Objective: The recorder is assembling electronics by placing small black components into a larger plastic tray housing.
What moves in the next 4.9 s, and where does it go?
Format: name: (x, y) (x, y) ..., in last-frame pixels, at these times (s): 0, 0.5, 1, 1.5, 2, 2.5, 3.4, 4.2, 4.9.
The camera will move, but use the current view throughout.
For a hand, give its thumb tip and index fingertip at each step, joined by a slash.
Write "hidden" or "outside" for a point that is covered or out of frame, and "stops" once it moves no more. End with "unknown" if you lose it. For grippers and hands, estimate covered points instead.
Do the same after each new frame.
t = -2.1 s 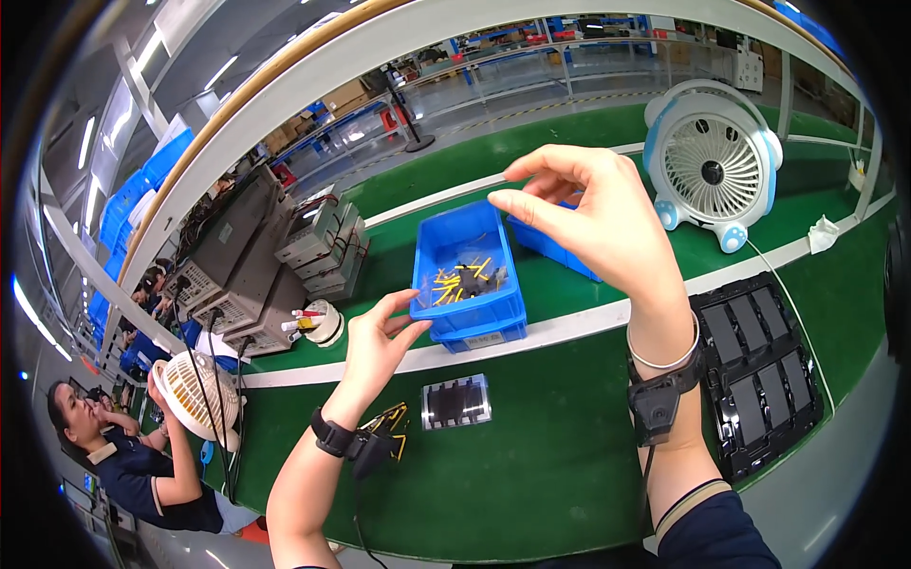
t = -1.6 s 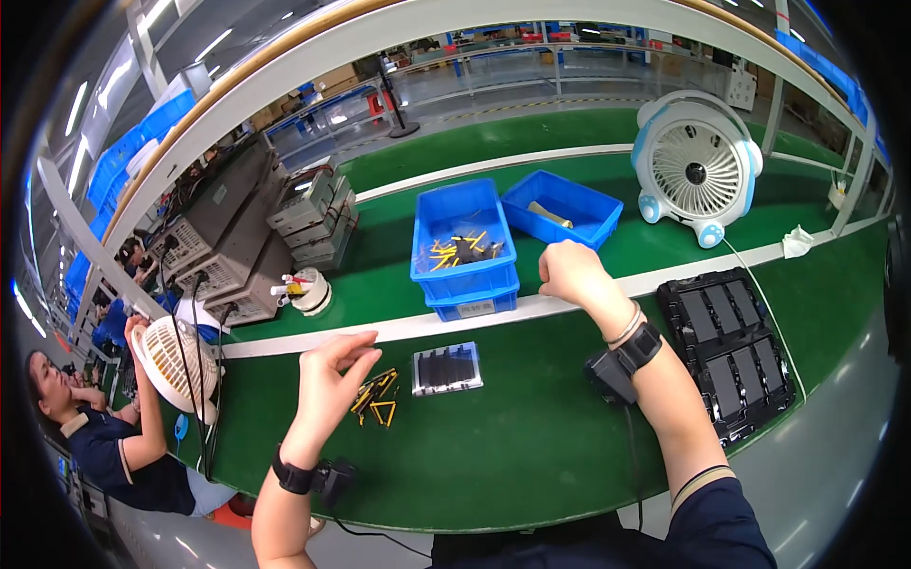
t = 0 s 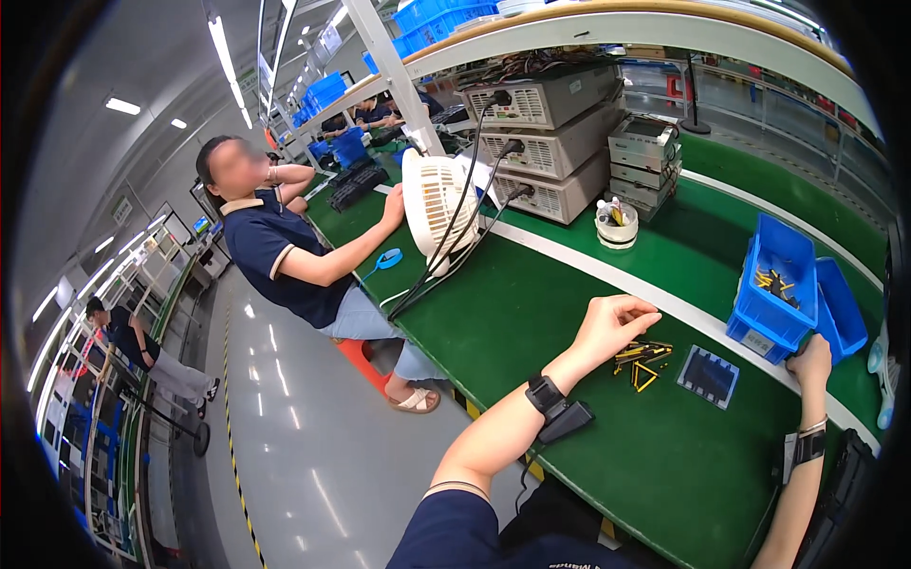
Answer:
left hand: (655, 319)/(653, 312) (664, 325)/(664, 318) (657, 328)/(659, 320) (672, 328)/(672, 322) (661, 495)/(644, 498) (691, 444)/(668, 468) (687, 437)/(668, 465) (679, 445)/(659, 471) (673, 449)/(649, 467)
right hand: (795, 365)/(808, 356) (820, 305)/(821, 300) (819, 307)/(821, 294) (830, 311)/(834, 294) (629, 528)/(637, 520) (677, 472)/(670, 492) (672, 479)/(653, 478) (645, 491)/(642, 502) (640, 484)/(643, 488)

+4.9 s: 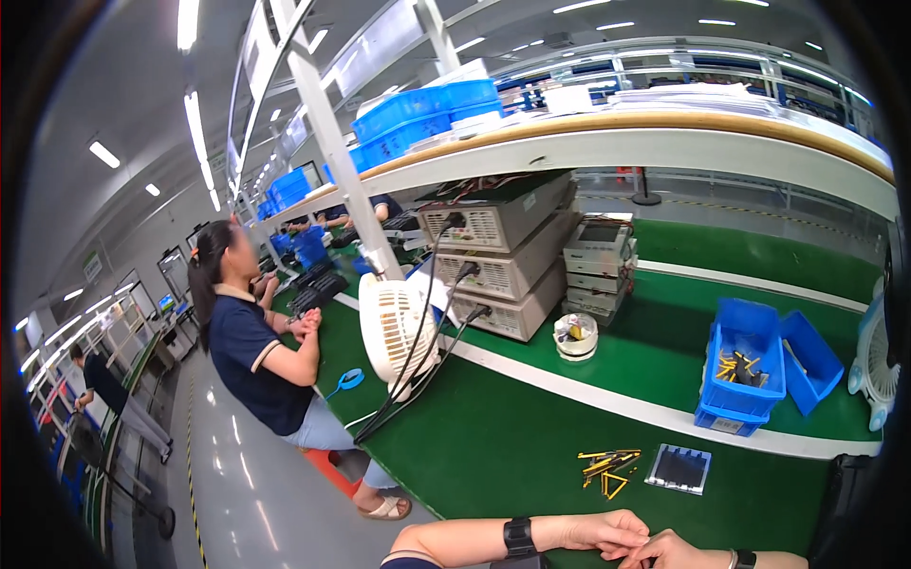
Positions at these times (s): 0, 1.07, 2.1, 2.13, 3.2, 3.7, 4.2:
left hand: (644, 538)/(622, 556) outside outside outside stops

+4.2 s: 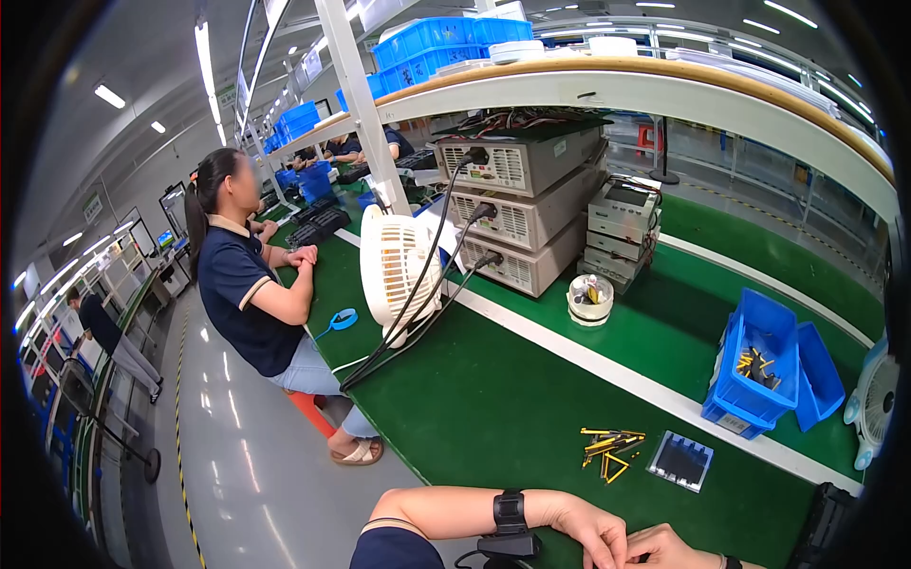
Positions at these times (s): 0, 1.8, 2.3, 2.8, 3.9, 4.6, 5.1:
pile of yellow and black strips: (611, 451) (611, 451) (611, 451) (611, 451) (611, 451) (635, 444) (617, 443)
right hand: outside outside outside (613, 568)/(615, 568) (640, 505)/(680, 441) (656, 487)/(684, 430) (667, 478)/(693, 423)

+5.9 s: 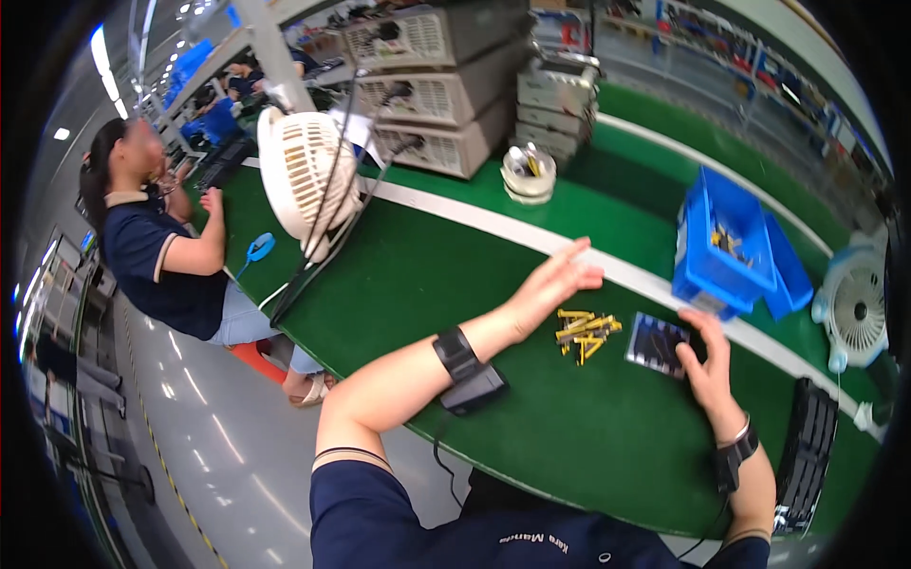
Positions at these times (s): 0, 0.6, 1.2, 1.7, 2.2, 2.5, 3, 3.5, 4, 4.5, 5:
left hand: (582, 268)/(586, 243) (577, 256)/(575, 231) (688, 428)/(668, 437) (643, 468)/(647, 477) (634, 460)/(624, 488) (616, 466)/(596, 504) (610, 464)/(594, 500) (608, 458)/(595, 492) (607, 453)/(598, 486) (603, 454)/(599, 484) (603, 451)/(602, 477)
right hand: (677, 351)/(684, 319) (543, 410)/(539, 398) (710, 399)/(651, 352) (628, 437)/(577, 451) stops

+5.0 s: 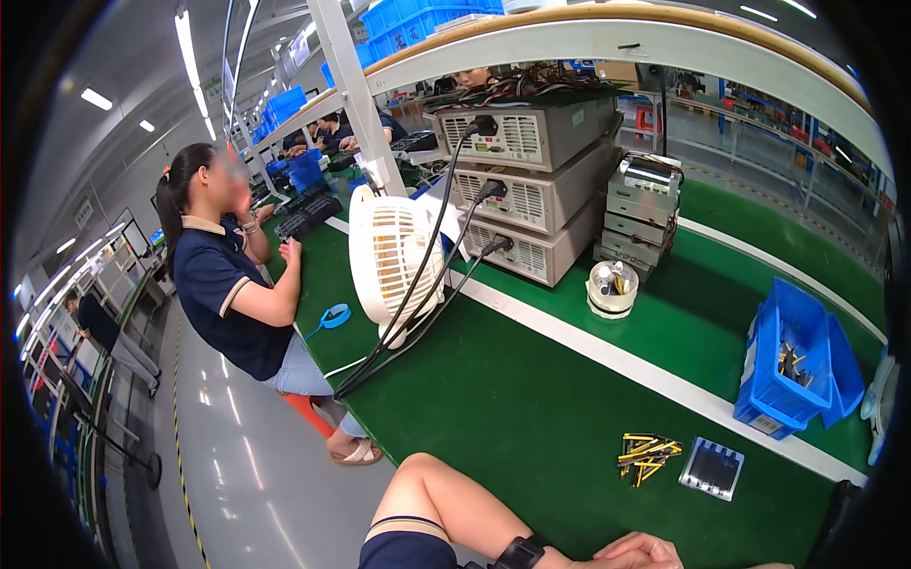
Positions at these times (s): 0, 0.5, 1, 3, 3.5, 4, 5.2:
left hand: (638, 559)/outside (636, 560)/outside outside unknown
right hand: (661, 547)/(610, 559) (661, 545)/(609, 558) (656, 545)/(608, 550) (641, 542)/(609, 552) (640, 542)/(608, 552) (616, 547)/(589, 545) (656, 492)/(679, 431)

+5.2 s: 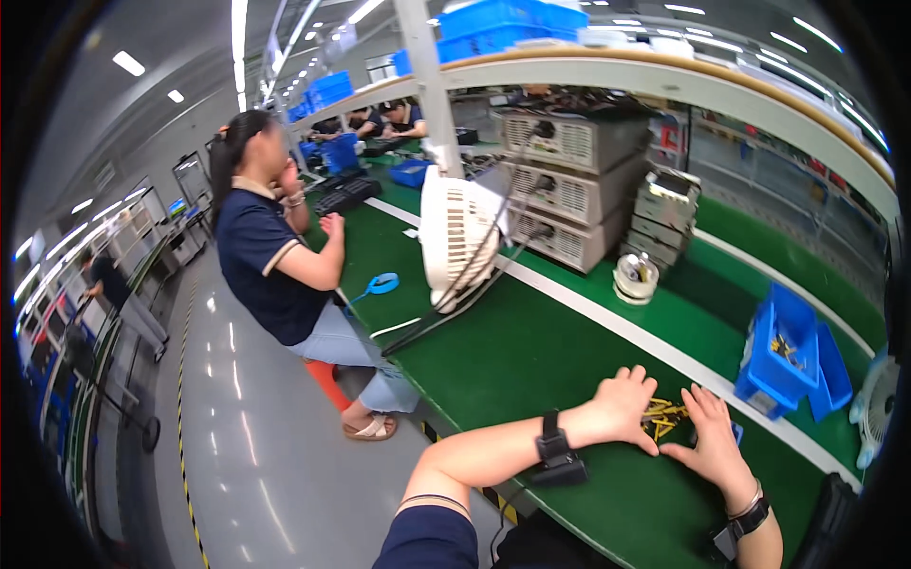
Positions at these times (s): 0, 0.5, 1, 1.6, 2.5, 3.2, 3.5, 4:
left hand: (646, 447)/(646, 384) (644, 431)/(656, 397) (647, 405)/(648, 401) (657, 406)/(660, 396) (670, 419)/(662, 415) (665, 425)/(660, 416) (670, 410)/(674, 402) (659, 404)/(663, 398)
right hand: (667, 449)/(686, 395) (658, 439)/(667, 388) (676, 416)/(675, 406) (689, 401)/(690, 393) (682, 410)/(690, 406) (692, 400)/(697, 389) (677, 413)/(693, 396) (665, 410)/(677, 396)

